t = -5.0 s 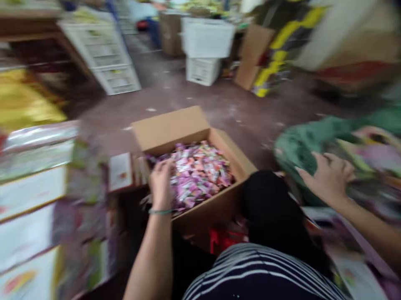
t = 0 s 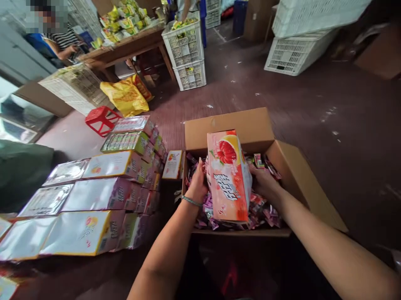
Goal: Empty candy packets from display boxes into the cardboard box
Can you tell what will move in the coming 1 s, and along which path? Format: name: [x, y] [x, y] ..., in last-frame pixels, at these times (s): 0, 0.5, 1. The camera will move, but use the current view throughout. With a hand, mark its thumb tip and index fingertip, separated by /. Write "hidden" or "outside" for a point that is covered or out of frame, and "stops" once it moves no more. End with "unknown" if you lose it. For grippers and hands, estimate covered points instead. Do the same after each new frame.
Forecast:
pink grapefruit candy display box: [228, 176] [216, 161] [243, 164]
left hand: [204, 161]/[214, 161] [191, 164]/[206, 158] [191, 151]/[207, 148]
right hand: [242, 165]/[243, 168] [241, 192]/[247, 159] [282, 168]/[278, 138]

